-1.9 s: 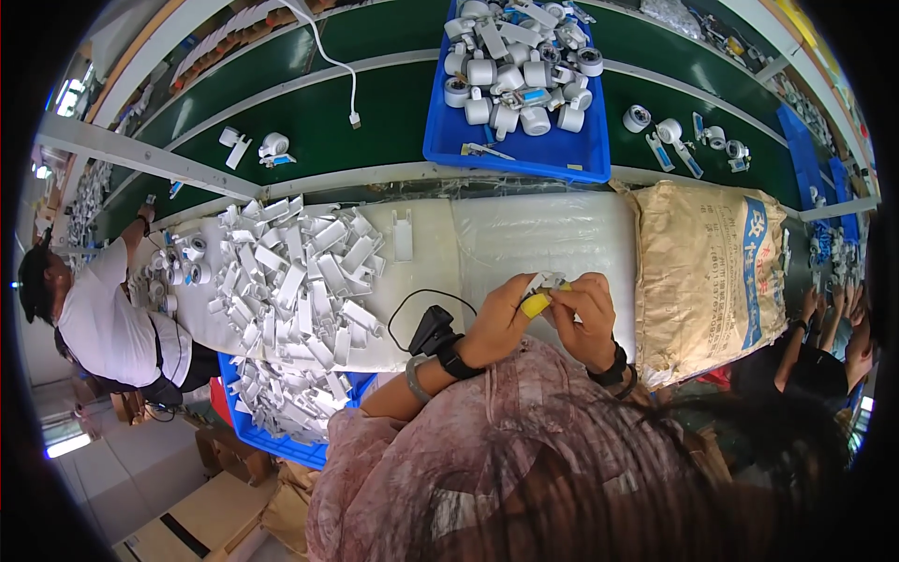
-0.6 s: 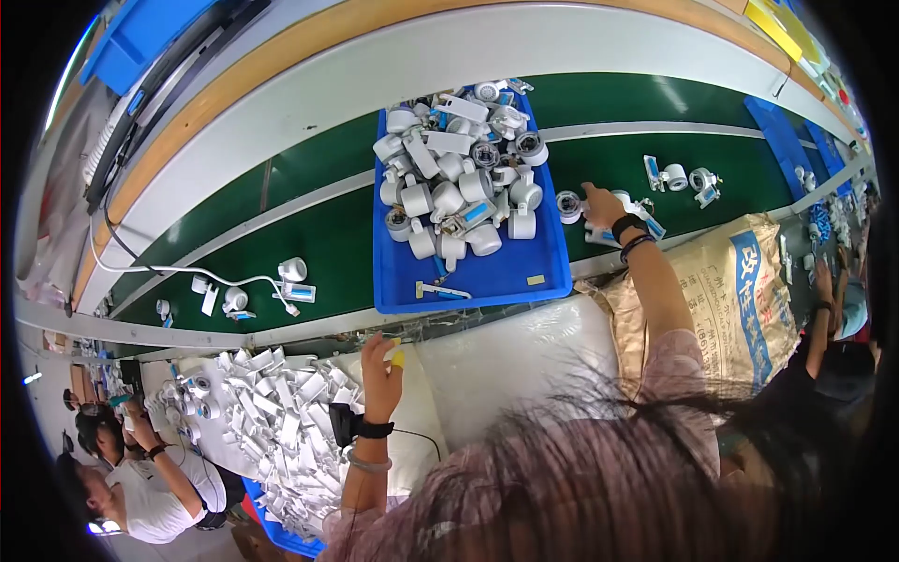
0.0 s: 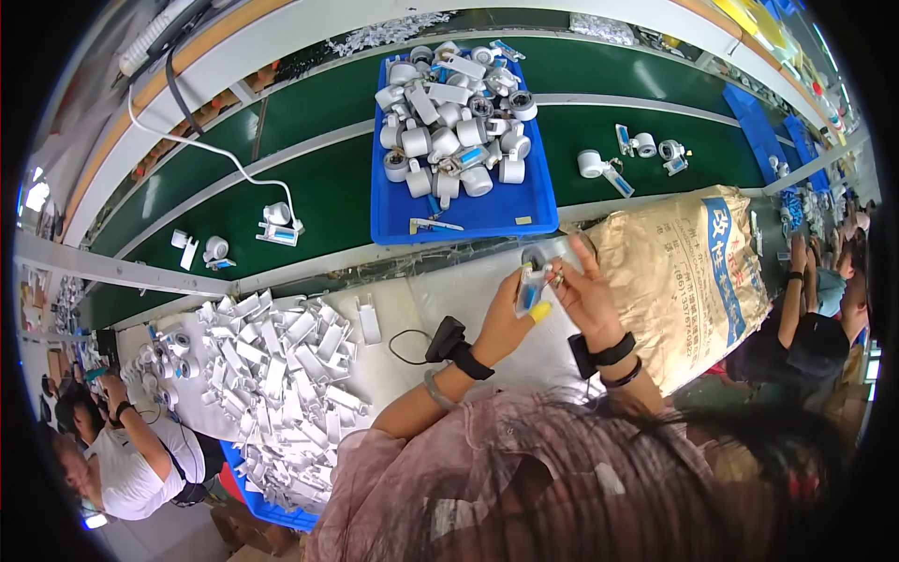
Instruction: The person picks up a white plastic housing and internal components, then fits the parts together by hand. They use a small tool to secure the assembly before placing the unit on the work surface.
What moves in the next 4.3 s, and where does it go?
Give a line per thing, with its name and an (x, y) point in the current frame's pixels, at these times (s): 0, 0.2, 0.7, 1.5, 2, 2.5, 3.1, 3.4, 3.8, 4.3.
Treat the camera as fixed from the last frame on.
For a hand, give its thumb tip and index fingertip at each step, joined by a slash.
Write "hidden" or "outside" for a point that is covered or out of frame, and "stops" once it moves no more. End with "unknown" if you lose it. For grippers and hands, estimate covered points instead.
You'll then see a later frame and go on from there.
white plastic housing with blue battery: (531, 278) (514, 322) (493, 375) (484, 342) (492, 347) (498, 344) (496, 345) (498, 343) (500, 340) (495, 331)
left hand: (540, 307)/(527, 273) (514, 332)/(513, 318) (489, 375)/(492, 346) (484, 349)/(489, 321) (492, 357)/(499, 333) (496, 356)/(507, 334) (496, 358)/(505, 334) (497, 354)/(505, 334) (499, 356)/(504, 335) (486, 344)/(497, 334)
right hand: (568, 266)/(569, 240) (549, 312)/(544, 293) (505, 373)/(501, 356) (515, 346)/(517, 340) (516, 348)/(516, 342) (518, 345)/(517, 341) (515, 349)/(516, 342) (515, 350)/(516, 343) (517, 350)/(517, 343) (506, 344)/(508, 336)

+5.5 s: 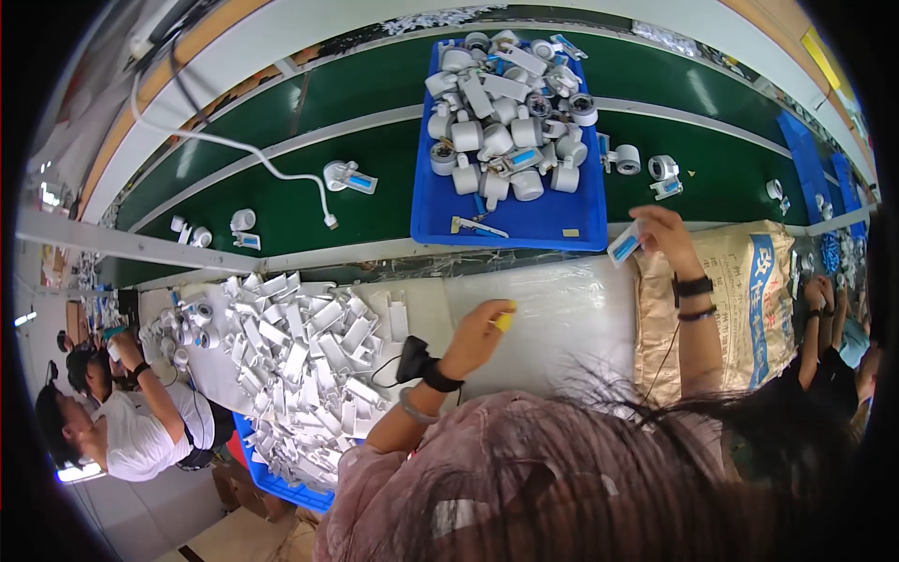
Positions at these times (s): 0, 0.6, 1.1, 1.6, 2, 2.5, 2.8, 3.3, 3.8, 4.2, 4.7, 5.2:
white plastic housing with blue battery: (631, 239) (558, 367) (541, 399) (538, 400) (527, 389) (533, 395) (538, 395) (538, 391) (539, 388) (537, 380) (536, 381) (516, 353)
left hand: (505, 327)/(510, 307) (532, 375)/(537, 339) (529, 386)/(528, 359) (531, 383)/(535, 348) (517, 368)/(527, 346) (522, 383)/(535, 356) (527, 389)/(538, 363) (527, 388)/(538, 369) (529, 386)/(539, 358) (521, 383)/(534, 363) (531, 386)/(538, 368) (504, 363)/(517, 355)
right hand: (646, 225)/(633, 213) (570, 360)/(564, 344) (557, 371)/(554, 365) (534, 386)/(535, 377) (545, 378)/(550, 364) (548, 380)/(552, 377) (548, 381)/(552, 378) (550, 381)/(552, 377) (551, 384)/(550, 380) (546, 385)/(545, 381) (544, 388)/(548, 386) (535, 369)/(539, 360)

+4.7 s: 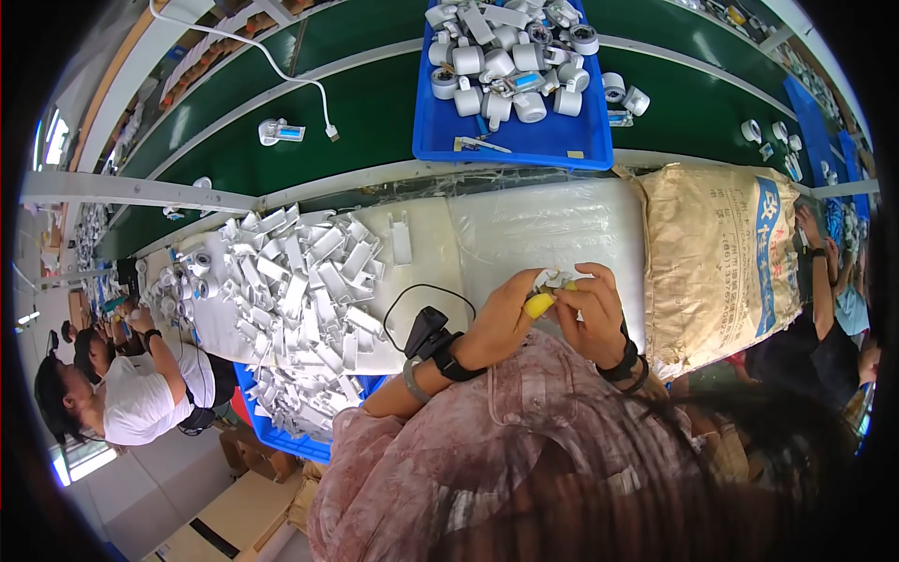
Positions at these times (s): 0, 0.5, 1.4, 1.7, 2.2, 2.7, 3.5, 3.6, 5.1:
white plastic housing with blue battery: (549, 281) (535, 253) (251, 153) stops
white plastic housing with blue battery: (632, 105) (632, 105) (632, 108) (634, 119) (629, 180) (527, 260) (542, 251) (542, 250) (549, 248)
left hand: (542, 295)/(548, 277) (513, 272)/(526, 265) (432, 223)/(432, 199) (449, 228)/(453, 206) (528, 225)/(518, 178) (532, 269)/(533, 251) (535, 270)/(540, 245) (534, 270)/(540, 247) (544, 278)/(549, 255)
right hand: (556, 299)/(560, 293) (545, 277)/(550, 265) (638, 133)/(637, 129) (642, 133)/(641, 126) (629, 197)/(631, 196) (571, 289)/(561, 278) (560, 270)/(561, 260) (560, 270)/(561, 260) (566, 265)/(565, 257)

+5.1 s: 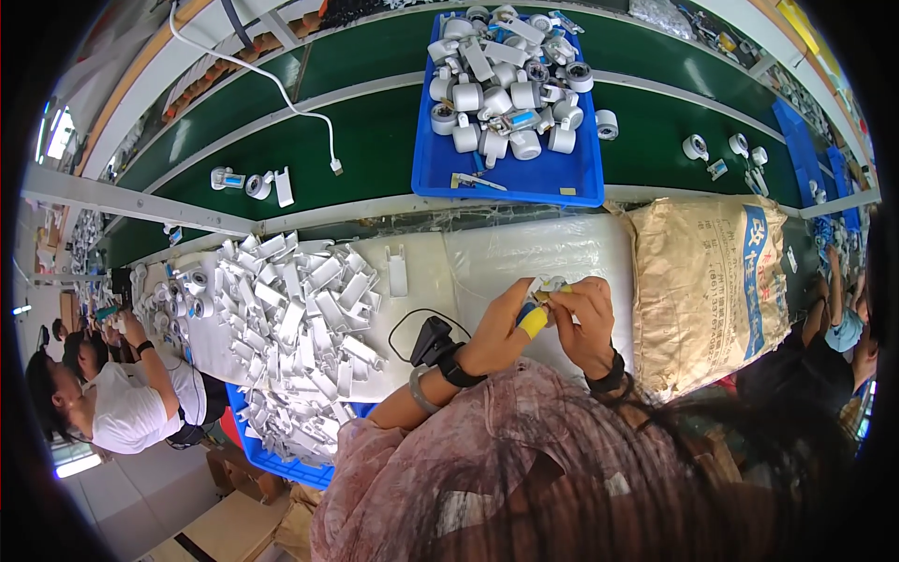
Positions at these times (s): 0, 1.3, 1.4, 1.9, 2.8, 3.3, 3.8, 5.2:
white plastic housing with blue battery: (544, 292) (536, 295) (535, 297) (540, 299) (540, 301) (537, 309) (539, 321) (532, 317)
left hand: (536, 314)/(541, 292) (529, 310)/(536, 302) (529, 309)/(536, 303) (528, 313)/(535, 303) (531, 317)/(541, 298) (534, 325)/(538, 305) (533, 343)/(537, 311) (524, 332)/(530, 306)
right hand: (557, 301)/(556, 294) (542, 312)/(543, 303) (542, 311)/(542, 304) (542, 314)/(543, 306) (544, 321)/(545, 317) (543, 324)/(544, 320) (544, 342)/(542, 334) (534, 335)/(532, 327)

